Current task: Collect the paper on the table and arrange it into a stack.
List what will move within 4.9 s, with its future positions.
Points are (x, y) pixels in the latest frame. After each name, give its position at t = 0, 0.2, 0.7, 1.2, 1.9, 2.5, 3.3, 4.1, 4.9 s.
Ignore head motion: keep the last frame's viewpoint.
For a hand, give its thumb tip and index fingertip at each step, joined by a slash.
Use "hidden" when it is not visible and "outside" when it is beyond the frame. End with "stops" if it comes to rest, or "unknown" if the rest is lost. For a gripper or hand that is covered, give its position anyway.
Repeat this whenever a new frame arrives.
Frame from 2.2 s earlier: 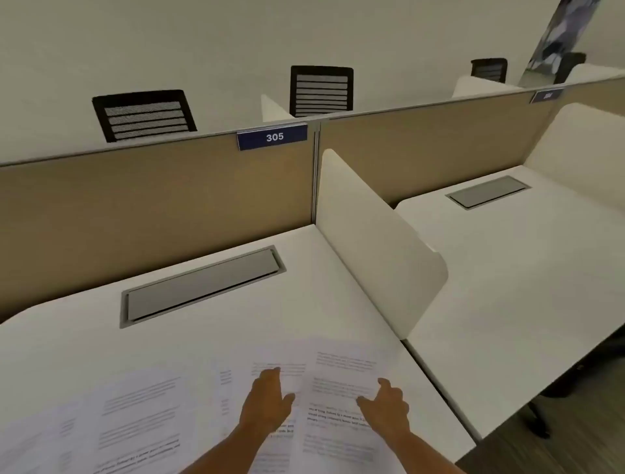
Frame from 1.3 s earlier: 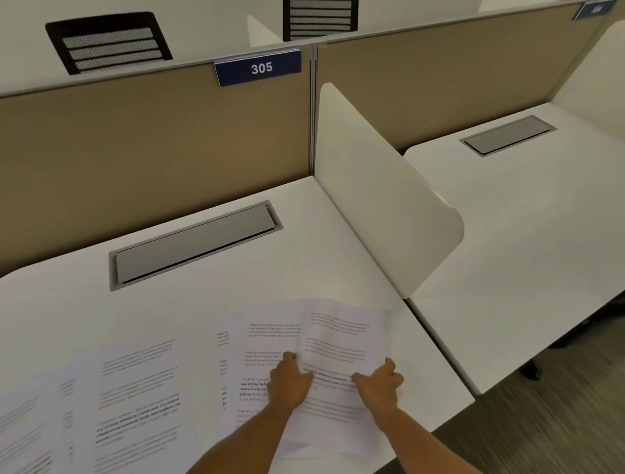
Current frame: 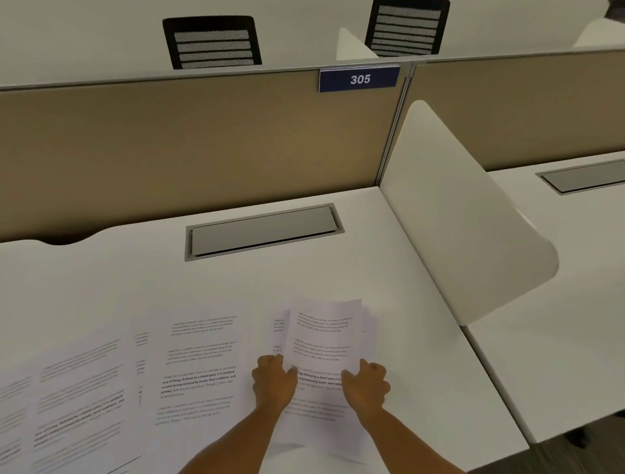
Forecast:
stack of printed paper sheets: (321, 373) (321, 373) (314, 366) (315, 372) (279, 353) (201, 377) (198, 384) (199, 385) (178, 411)
left hand: (296, 365)/(279, 356) (296, 367)/(276, 355) (295, 363)/(266, 347) (293, 370)/(284, 361) (249, 364)/(245, 346) (166, 375)/(160, 360) (164, 381)/(151, 377) (171, 387)/(142, 373) (143, 423)/(139, 406)
right hand: (346, 371)/(360, 362) (343, 373)/(361, 362) (335, 369)/(374, 349) (333, 375)/(350, 367) (308, 356)/(321, 339) (231, 367)/(225, 356) (223, 378)/(240, 359) (225, 379)/(228, 362) (211, 397)/(212, 383)

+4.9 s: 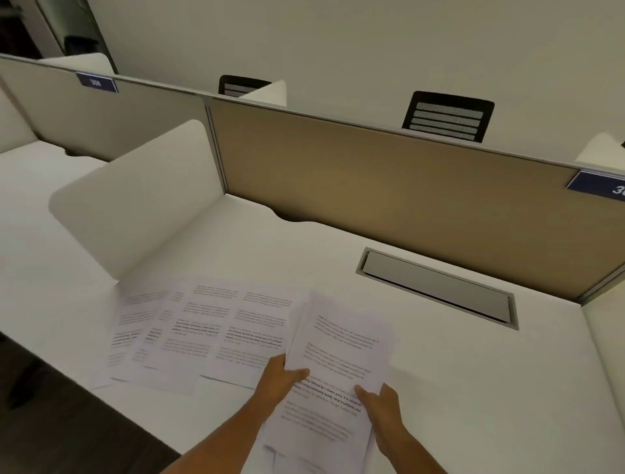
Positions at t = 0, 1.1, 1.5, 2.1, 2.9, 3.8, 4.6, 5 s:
stack of printed paper sheets: (330, 383) (257, 338) (254, 338) (264, 339) (292, 344) stops
left hand: (309, 373)/(307, 359) (238, 330)/(234, 326) (231, 329)/(232, 328) (245, 328)/(247, 311) (276, 319)/(280, 314) (282, 314)/(272, 311) (284, 320)/(275, 311) (281, 326)/(269, 308)
right hand: (354, 392)/(355, 381) (279, 342)/(274, 339) (274, 339)/(277, 337) (284, 344)/(283, 342) (309, 353)/(313, 343) (311, 343)/(330, 350) (312, 339)/(344, 349) (310, 342)/(320, 337)

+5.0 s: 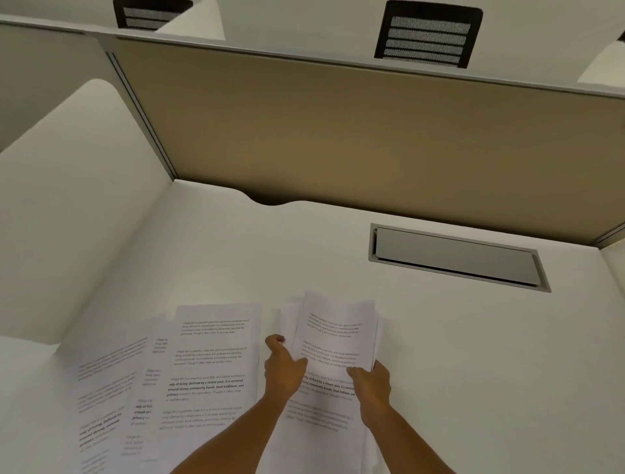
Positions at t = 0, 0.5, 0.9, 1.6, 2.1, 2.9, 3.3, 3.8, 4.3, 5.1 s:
stack of printed paper sheets: (328, 381) (319, 378) (302, 387) (220, 407) (198, 399) (201, 397) (199, 404) (184, 409) (148, 418) (128, 421)
left hand: (306, 360)/(284, 340) (293, 366)/(284, 344) (266, 363)/(272, 351) (181, 384)/(171, 362) (167, 393)/(153, 376) (169, 390)/(152, 384) (167, 396)/(156, 389) (150, 411)/(142, 395) (103, 431)/(109, 409) (88, 416)/(78, 406)
right hand: (348, 373)/(355, 360) (346, 365)/(350, 346) (311, 377)/(310, 346) (256, 369)/(263, 348) (231, 378)/(234, 367) (223, 388)/(240, 367) (226, 402)/(223, 389) (206, 406)/(224, 388) (173, 402)/(183, 387) (150, 395)/(150, 380)

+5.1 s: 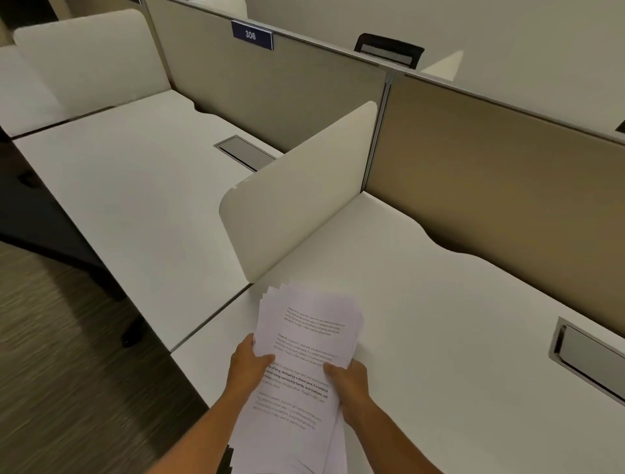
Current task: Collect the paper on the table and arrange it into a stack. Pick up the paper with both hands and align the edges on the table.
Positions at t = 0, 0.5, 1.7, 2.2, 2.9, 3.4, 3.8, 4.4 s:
stack of printed paper sheets: (299, 379) (295, 387) (382, 399) outside outside outside outside outside
left hand: (274, 357)/(267, 343) (269, 363)/(259, 354) (350, 378)/(340, 356) (501, 464)/(473, 425) outside/(548, 456) outside/(533, 471) outside/(549, 467) outside/(583, 472)
right hand: (323, 369)/(323, 356) (317, 370)/(321, 360) (412, 408)/(421, 385) outside outside outside outside outside

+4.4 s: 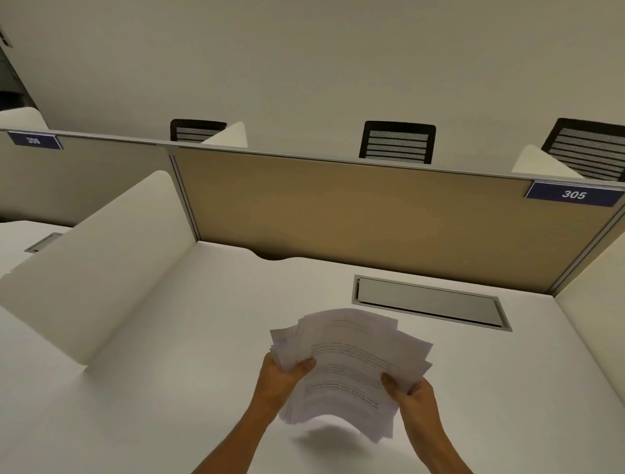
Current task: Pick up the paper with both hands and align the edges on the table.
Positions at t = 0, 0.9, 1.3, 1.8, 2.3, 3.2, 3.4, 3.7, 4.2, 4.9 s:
stack of printed paper sheets: (347, 371) (343, 383) (344, 388) (346, 381) (351, 379) (353, 396) (354, 394) (352, 396) (351, 389) (355, 387)
left hand: (317, 363)/(310, 347) (320, 373)/(312, 362) (317, 371)/(307, 354) (323, 367)/(316, 351) (326, 362)/(318, 345) (333, 381)/(326, 370) (330, 378)/(322, 366) (325, 375)/(320, 367) (319, 373)/(298, 338) (314, 371)/(311, 364)
right hand: (381, 378)/(382, 368) (370, 385)/(373, 376) (373, 385)/(378, 364) (374, 382)/(376, 363) (377, 384)/(379, 368) (372, 397)/(375, 375) (374, 394)/(377, 376) (377, 394)/(377, 375) (374, 388)/(378, 391) (425, 398)/(422, 393)

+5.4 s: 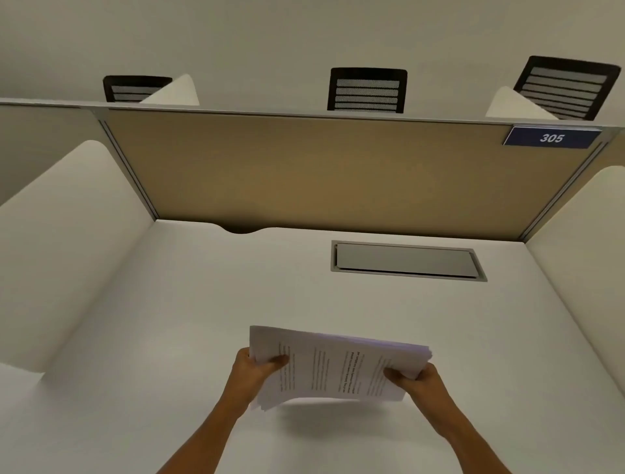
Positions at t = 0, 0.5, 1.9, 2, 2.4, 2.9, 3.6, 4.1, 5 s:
stack of printed paper sheets: (337, 367) (340, 370) (352, 374) (350, 375) (351, 364) (350, 373) (349, 370) (361, 354) (342, 365)
left hand: (286, 360)/(284, 350) (291, 372)/(286, 356) (303, 384)/(303, 366) (304, 389)/(303, 372) (298, 369)/(297, 356) (296, 377)/(297, 364) (295, 381)/(296, 369) (309, 342)/(302, 313) (305, 352)/(312, 351)
right hand: (386, 370)/(382, 358) (388, 371)/(385, 358) (396, 379)/(396, 365) (394, 379)/(395, 367) (398, 373)/(399, 362) (398, 376)/(397, 366) (398, 371)/(394, 362) (393, 329)/(388, 333) (386, 357)/(378, 347)

